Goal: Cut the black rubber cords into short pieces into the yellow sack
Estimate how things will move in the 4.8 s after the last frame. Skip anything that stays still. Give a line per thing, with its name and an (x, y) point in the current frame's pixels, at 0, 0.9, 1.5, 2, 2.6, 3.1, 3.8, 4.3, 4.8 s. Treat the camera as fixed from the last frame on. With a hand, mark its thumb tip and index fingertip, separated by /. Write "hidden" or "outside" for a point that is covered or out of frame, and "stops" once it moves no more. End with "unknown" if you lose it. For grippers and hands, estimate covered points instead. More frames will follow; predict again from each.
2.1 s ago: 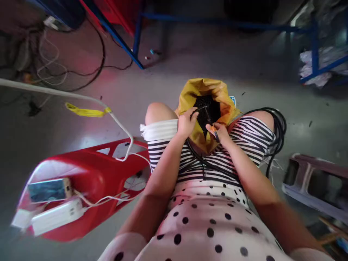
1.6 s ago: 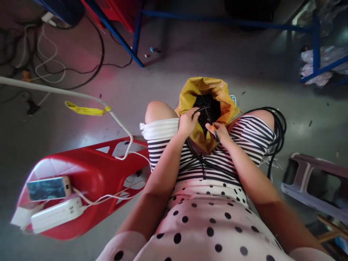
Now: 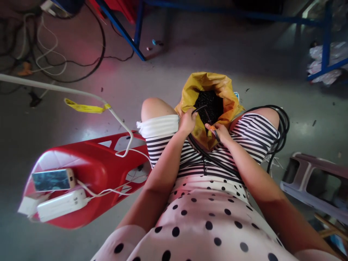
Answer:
orange-handled scissors: (212, 128) (213, 127) (213, 128) (213, 128) (213, 126) (212, 129) (212, 130) (214, 127) (243, 141)
long black rubber cords: (203, 154) (204, 155) (204, 155) (203, 155) (204, 154) (204, 154) (204, 155) (204, 153) (232, 147)
left hand: (195, 114)/(197, 112) (199, 116)/(202, 113) (199, 117)/(201, 116) (200, 119)/(203, 118) (198, 115)/(199, 113) (200, 116)/(202, 115) (203, 119)/(205, 120) (197, 112)/(197, 115) (216, 99)/(213, 104)
right hand: (203, 124)/(213, 132) (203, 122)/(212, 131) (203, 123)/(213, 134) (202, 124)/(213, 133) (203, 123)/(213, 131) (201, 125)/(212, 132) (200, 126)/(212, 135) (202, 122)/(212, 131) (228, 145)/(234, 140)

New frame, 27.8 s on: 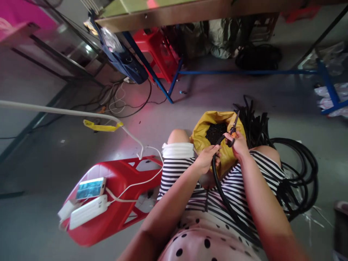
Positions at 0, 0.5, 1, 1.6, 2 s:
orange-handled scissors: hidden (234, 125) (234, 131) (227, 145) (223, 154)
long black rubber cords: (222, 194) (217, 190) (212, 189) (206, 192) (206, 192)
left hand: (220, 145)/(221, 149) (222, 131)/(222, 134) (220, 139)/(220, 141) (206, 135)/(206, 134) (207, 137)/(209, 135)

